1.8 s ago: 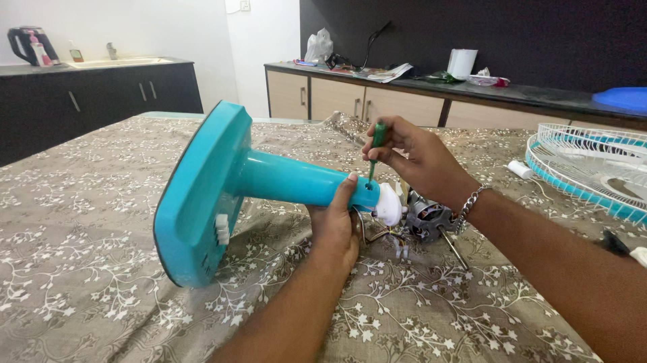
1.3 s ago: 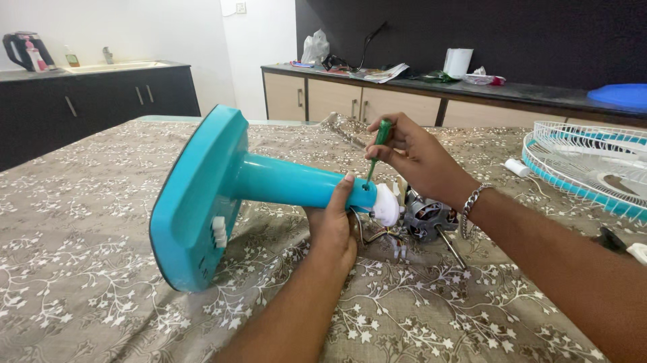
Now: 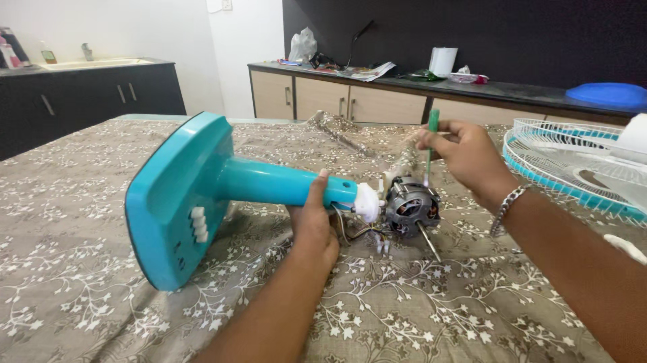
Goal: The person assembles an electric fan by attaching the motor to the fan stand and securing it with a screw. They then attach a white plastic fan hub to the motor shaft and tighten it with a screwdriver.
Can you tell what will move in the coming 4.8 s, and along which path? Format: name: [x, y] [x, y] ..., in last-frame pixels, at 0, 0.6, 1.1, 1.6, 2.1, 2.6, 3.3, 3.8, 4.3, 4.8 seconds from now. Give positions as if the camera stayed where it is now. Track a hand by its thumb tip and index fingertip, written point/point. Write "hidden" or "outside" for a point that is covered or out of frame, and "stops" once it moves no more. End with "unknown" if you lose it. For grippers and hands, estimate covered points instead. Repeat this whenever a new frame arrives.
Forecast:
teal fan stand: [215, 189] [228, 181] [236, 181] [238, 168] [212, 185] [201, 186] stops
metal fan motor: [410, 206] [403, 209] [403, 212] [395, 210] [381, 208] [383, 205] [383, 203] [388, 187] [392, 197] [399, 210]
green screwdriver: [432, 136] [469, 213] [475, 217] [484, 224] stops
left hand: [324, 176]/[298, 177] [307, 176]/[315, 185] [309, 179]/[315, 191] [302, 177]/[301, 186] [287, 182]/[292, 213] [326, 231]/[322, 243] [308, 232]/[282, 223] [390, 232]/[409, 203] [383, 221]/[395, 208] [401, 207]/[398, 187]
right hand: [420, 138]/[420, 140] [454, 220]/[466, 199] [416, 174]/[419, 185] [413, 194]/[411, 185] [395, 204]/[395, 184] [397, 201]/[394, 187] [399, 203]/[396, 187] [407, 207]/[417, 190] [387, 241]/[400, 178] [384, 242]/[409, 174]

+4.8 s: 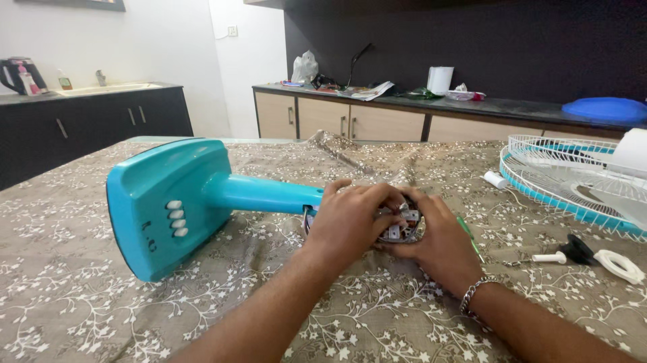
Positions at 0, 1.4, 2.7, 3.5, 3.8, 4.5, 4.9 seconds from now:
round white slotted plastic fan hub: hidden hidden hidden [601, 98] [528, 108] [395, 213] [388, 215]
left hand: [399, 218]/[396, 199] [380, 246]/[378, 184] [382, 249]/[377, 185] [381, 250]/[373, 184] [381, 248]/[372, 186] [381, 245]/[358, 195] [381, 244]/[354, 187]
right hand: [384, 252]/[407, 187] [378, 249]/[403, 180] [590, 164]/[581, 150] [604, 105]/[614, 99] [557, 133]/[541, 126] [426, 224]/[433, 193] [403, 220]/[404, 201]

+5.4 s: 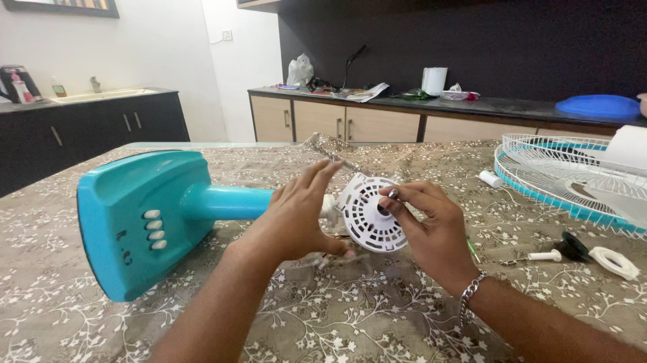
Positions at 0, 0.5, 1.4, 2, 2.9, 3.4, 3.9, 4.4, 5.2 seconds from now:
left hand: [344, 260]/[335, 161] [379, 253]/[383, 174] [385, 217]/[372, 189] [389, 216]/[377, 198] [382, 213]/[379, 203] [388, 212]/[380, 203] [388, 210]/[381, 203] [389, 210]/[380, 206] [391, 210]/[379, 208]
right hand: [387, 206]/[381, 194] [384, 203]/[383, 188] [386, 206]/[381, 193] [387, 206]/[382, 191] [386, 210]/[384, 194] [376, 238]/[404, 180] [368, 257]/[388, 190] [369, 256]/[396, 191] [400, 220]/[423, 172]

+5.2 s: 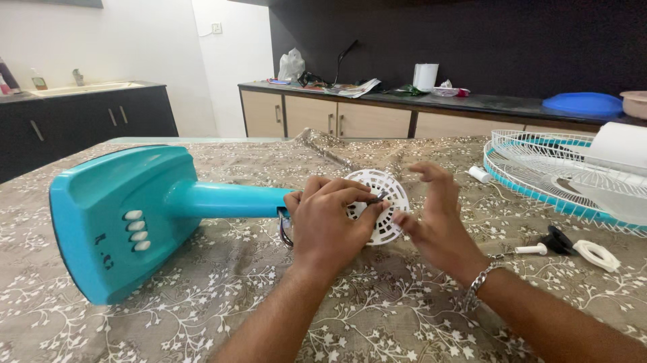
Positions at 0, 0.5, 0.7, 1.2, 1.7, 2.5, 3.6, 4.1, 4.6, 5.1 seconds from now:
small metal screw: hidden hidden hidden hidden hidden [450, 200] [409, 205] [394, 179] [375, 187] [368, 188]
right hand: [392, 217]/[414, 169] [494, 219]/[499, 219] [505, 246]/[505, 240] [486, 260]/[498, 259] [481, 257]/[495, 258] [456, 203]/[454, 205] [411, 210]/[406, 206] [401, 187]/[400, 176] [383, 194]/[380, 186] [381, 196]/[374, 186]

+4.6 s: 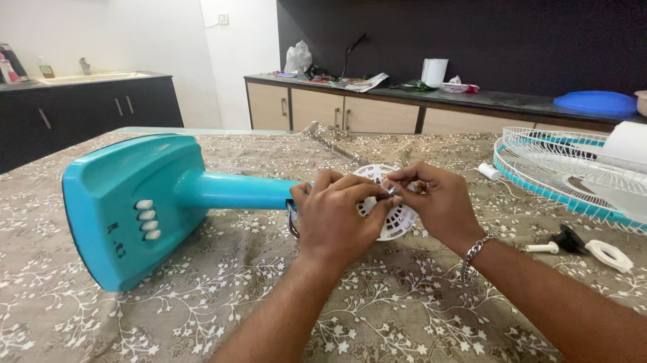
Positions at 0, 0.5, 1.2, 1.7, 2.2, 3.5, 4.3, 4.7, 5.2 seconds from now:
right hand: [393, 188]/[390, 180] [390, 190]/[384, 180] [389, 193]/[383, 182] [391, 201]/[383, 188] [387, 194]/[383, 186] [391, 189]/[388, 171] [386, 189]/[379, 183] stops

